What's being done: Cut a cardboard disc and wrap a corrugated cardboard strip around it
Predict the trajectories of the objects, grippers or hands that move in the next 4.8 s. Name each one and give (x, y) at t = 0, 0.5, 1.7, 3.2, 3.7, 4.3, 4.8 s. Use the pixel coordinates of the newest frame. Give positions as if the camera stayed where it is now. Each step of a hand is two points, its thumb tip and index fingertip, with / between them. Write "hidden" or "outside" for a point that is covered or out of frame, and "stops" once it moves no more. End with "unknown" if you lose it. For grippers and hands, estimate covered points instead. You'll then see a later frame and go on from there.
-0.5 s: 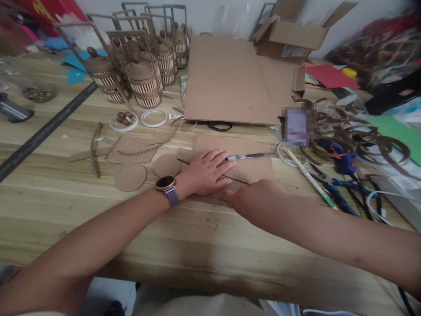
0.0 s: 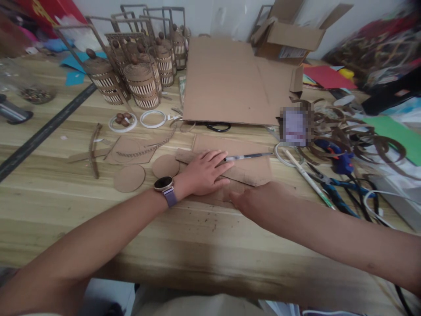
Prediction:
yellow and black utility knife: hidden hidden hidden hidden (291, 217) (257, 204) (224, 200)
right hand: (256, 203)/(233, 202) (258, 203)/(244, 206) (271, 206)/(253, 204) (298, 210)/(279, 207) (297, 215)/(293, 216) (261, 204)/(262, 205) (240, 199)/(232, 201)

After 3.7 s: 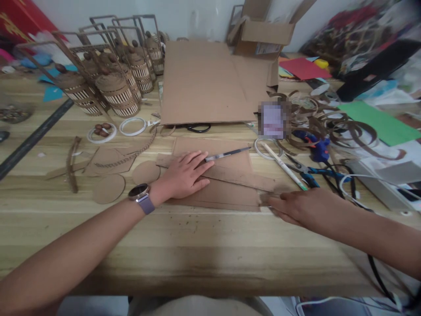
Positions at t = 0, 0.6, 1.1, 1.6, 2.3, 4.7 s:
yellow and black utility knife: (274, 209) (239, 200) (207, 200) hidden hidden (240, 183)
right hand: (279, 206)/(276, 208) (242, 200)/(244, 201) (221, 197)/(216, 200) unknown

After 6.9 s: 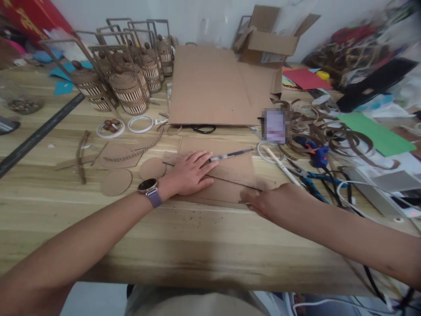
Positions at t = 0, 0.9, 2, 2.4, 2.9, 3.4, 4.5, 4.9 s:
yellow and black utility knife: (249, 205) (275, 209) (207, 195) (202, 196) (201, 196) (201, 196) (215, 196) (220, 196)
right hand: (259, 199)/(250, 201) (275, 208)/(278, 212) (209, 195)/(211, 190) (207, 195)/(209, 190) (210, 193)/(207, 191) (206, 196)/(207, 192) unknown

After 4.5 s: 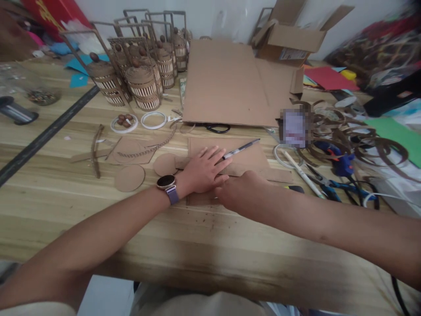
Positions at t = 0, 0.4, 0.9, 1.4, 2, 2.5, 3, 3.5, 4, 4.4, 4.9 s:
yellow and black utility knife: (228, 199) (233, 199) (234, 199) (214, 197) (238, 199) (255, 190) (206, 197) (205, 196) (201, 196) (204, 198) (246, 196)
long metal ruler: (232, 171) (232, 171) (232, 171) (233, 170) (233, 171) (231, 171) (233, 170) (233, 168) (244, 171) (243, 173) (232, 171)

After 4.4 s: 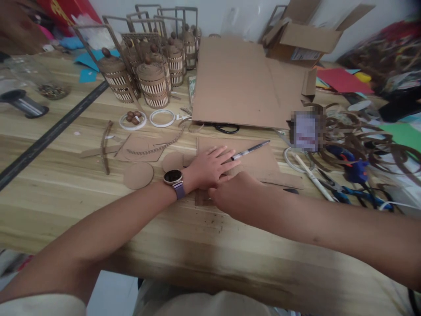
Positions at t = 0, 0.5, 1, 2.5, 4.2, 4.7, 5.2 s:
yellow and black utility knife: (212, 199) (256, 198) (207, 199) (205, 199) (331, 192) (276, 170) (295, 176)
small rectangular cardboard sheet: (239, 167) (237, 170) (238, 168) (239, 169) (237, 172) (238, 176) (238, 177)
long metal ruler: (252, 175) (242, 173) (243, 172) (243, 172) (250, 174) (255, 170) (255, 170)
left hand: (232, 177)/(239, 161) (233, 179)/(238, 161) (229, 174)/(239, 160) (229, 175)/(239, 161) (232, 178)/(237, 161) (220, 176)/(219, 173) unknown
right hand: (232, 193)/(222, 197) (252, 199)/(243, 195) (215, 195)/(214, 195) (221, 194)/(212, 196) (316, 192)/(314, 192) (267, 171)/(269, 162) (298, 212)/(285, 201)

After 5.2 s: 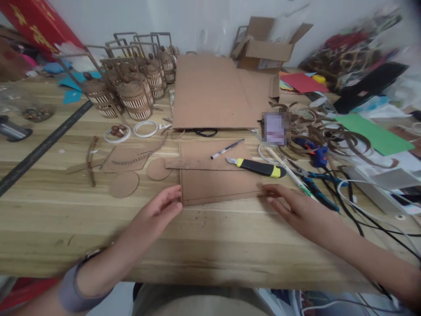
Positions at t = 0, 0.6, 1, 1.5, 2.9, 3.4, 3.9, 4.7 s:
yellow and black utility knife: (259, 168) (259, 168) (259, 168) (259, 168) (270, 182) (300, 217) (318, 234) (291, 215)
small rectangular cardboard sheet: (219, 175) (219, 169) (216, 173) (215, 175) (213, 187) (211, 187) (210, 187) (210, 183)
right hand: (270, 198)/(262, 191) (264, 189)/(262, 181) (258, 196)/(254, 183) (257, 198)/(254, 173) (277, 195)/(267, 188) (301, 218)/(306, 236) (314, 235)/(328, 248) (298, 220)/(283, 202)

